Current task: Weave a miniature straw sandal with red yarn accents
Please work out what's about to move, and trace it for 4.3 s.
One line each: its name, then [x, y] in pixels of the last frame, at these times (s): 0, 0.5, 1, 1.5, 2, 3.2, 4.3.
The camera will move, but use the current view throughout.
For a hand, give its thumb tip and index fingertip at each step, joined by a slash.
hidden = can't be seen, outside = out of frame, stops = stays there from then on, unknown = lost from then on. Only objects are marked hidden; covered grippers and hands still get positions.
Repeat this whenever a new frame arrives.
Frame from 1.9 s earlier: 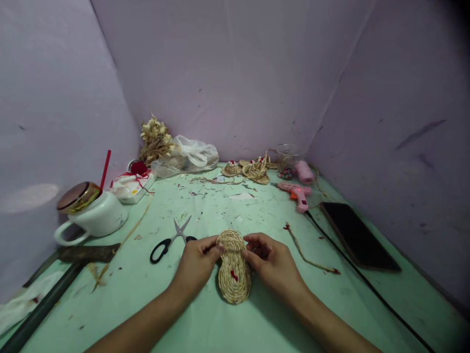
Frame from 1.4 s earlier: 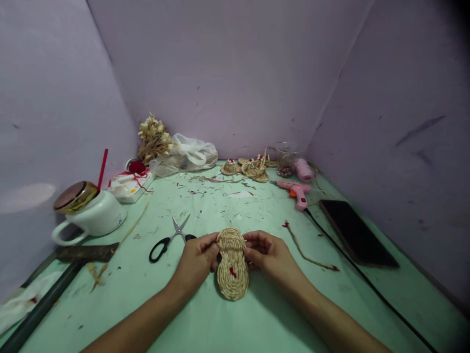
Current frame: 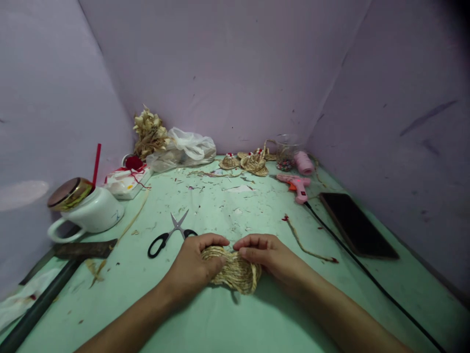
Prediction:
miniature woven straw sandal: [232, 270] [231, 266] [230, 265] [231, 275] [237, 248] [236, 251] [234, 251]
black-handled scissors: [176, 227] [176, 227] [176, 227] [176, 227] [177, 227] [188, 214] [215, 262]
left hand: [227, 261]/[230, 247] [225, 258]/[228, 249] [225, 256]/[226, 248] [228, 262]/[230, 264] [169, 229]/[169, 232] [189, 222]/[194, 227] [207, 264]/[216, 256]
right hand: [238, 251]/[235, 248] [245, 264]/[235, 237] [250, 248]/[236, 235] [231, 260]/[233, 238] [243, 234]/[246, 223] [243, 236]/[246, 224] [241, 238]/[246, 232]

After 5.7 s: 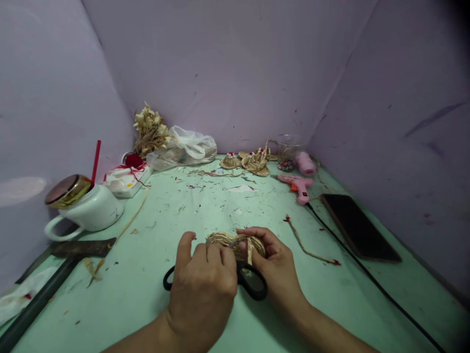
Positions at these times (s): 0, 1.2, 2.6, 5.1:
black-handled scissors: [216, 265] [220, 258] [221, 256] hidden
left hand: [222, 260]/[225, 265] [224, 254]/[227, 258] [215, 261]/[227, 245] unknown
right hand: [242, 242]/[242, 234] [246, 239]/[247, 230] [247, 236]/[250, 226] unknown

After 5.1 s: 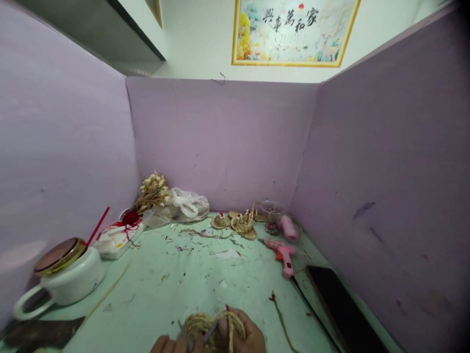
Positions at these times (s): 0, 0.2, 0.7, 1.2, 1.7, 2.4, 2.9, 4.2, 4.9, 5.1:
miniature woven straw sandal: hidden [216, 330] [220, 326] [221, 324] [225, 322] [219, 328] [218, 328] [222, 327] [220, 316] [219, 314]
black-handled scissors: hidden outside [217, 349] [218, 350] [203, 342] [203, 344] [206, 345] [218, 343] [224, 334] [225, 332]

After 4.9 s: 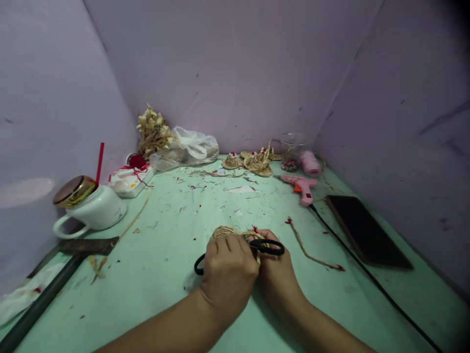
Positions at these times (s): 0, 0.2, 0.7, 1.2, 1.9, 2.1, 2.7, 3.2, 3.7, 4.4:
miniature woven straw sandal: [236, 233] [236, 232] [249, 235] [243, 240] [241, 236] [243, 233] [242, 236] [235, 253] [236, 236] [230, 278]
black-handled scissors: [244, 244] [244, 243] [217, 253] [225, 245] [238, 246] [244, 243] [190, 216] [181, 217] [170, 225] [170, 225]
left hand: [235, 246]/[236, 248] [237, 245]/[237, 245] [199, 270]/[210, 258] [221, 256]/[231, 237] [232, 248]/[232, 240] [237, 245]/[236, 241] [180, 226]/[185, 221] [182, 217]/[179, 218] [223, 244]/[216, 261] [230, 261]/[233, 265]
right hand: [249, 241]/[251, 241] [248, 241]/[251, 238] [261, 222]/[263, 223] [252, 229]/[253, 229] [248, 237]/[250, 233] [248, 237]/[251, 233] [253, 228]/[254, 228] [243, 240]/[245, 231] [250, 260]/[242, 267] [233, 256]/[235, 241]

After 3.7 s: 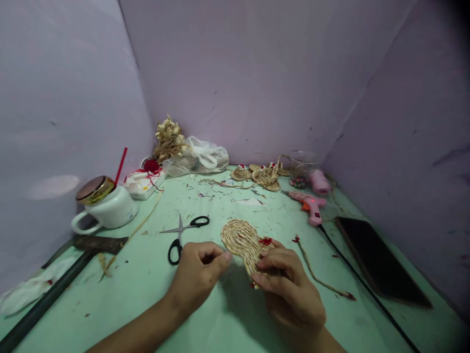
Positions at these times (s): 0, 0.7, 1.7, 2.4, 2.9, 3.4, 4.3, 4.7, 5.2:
miniature woven straw sandal: [247, 249] [237, 292] [233, 312] [237, 282] [237, 289] [229, 279] [236, 254] [232, 246] [237, 244]
left hand: [233, 256]/[224, 272] [238, 274]/[240, 279] [232, 292]/[227, 291] [232, 273]/[238, 271] [229, 281]/[235, 279] [236, 260]/[233, 238] [231, 240]/[242, 244] [226, 238]/[232, 237] [233, 243]/[238, 240]
right hand: [260, 275]/[253, 282] [242, 269]/[243, 254] [234, 285]/[239, 271] [243, 265]/[252, 257] [251, 275]/[239, 268] [245, 283]/[242, 284] [247, 266]/[245, 250] [251, 257]/[252, 240] [241, 267]/[253, 230]

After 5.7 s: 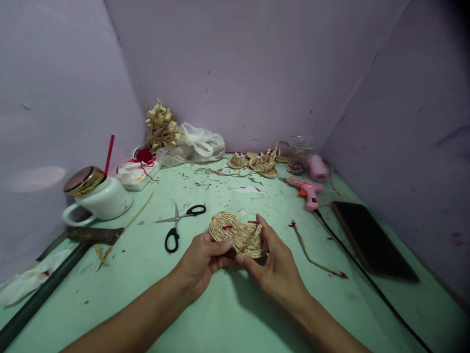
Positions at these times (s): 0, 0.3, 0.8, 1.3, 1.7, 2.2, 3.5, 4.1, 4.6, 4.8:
miniature woven straw sandal: [237, 235] [236, 235] [228, 251] [234, 254] [228, 258] [229, 260] [225, 263] stops
left hand: [235, 240]/[240, 232] [228, 232]/[231, 226] [236, 250]/[232, 247] [235, 244]/[228, 232] [230, 244]/[230, 228] [231, 241]/[231, 229] [237, 251]/[233, 230] [236, 251]/[233, 230] [237, 250]/[232, 229] [239, 253]/[234, 232]
right hand: [241, 253]/[255, 214] [242, 255]/[252, 213] [250, 248]/[246, 216] [242, 249]/[244, 224] [244, 252]/[239, 225] [242, 252]/[238, 228] [238, 253]/[236, 230] [238, 253]/[235, 230] [238, 252]/[236, 248] [241, 254]/[237, 253]

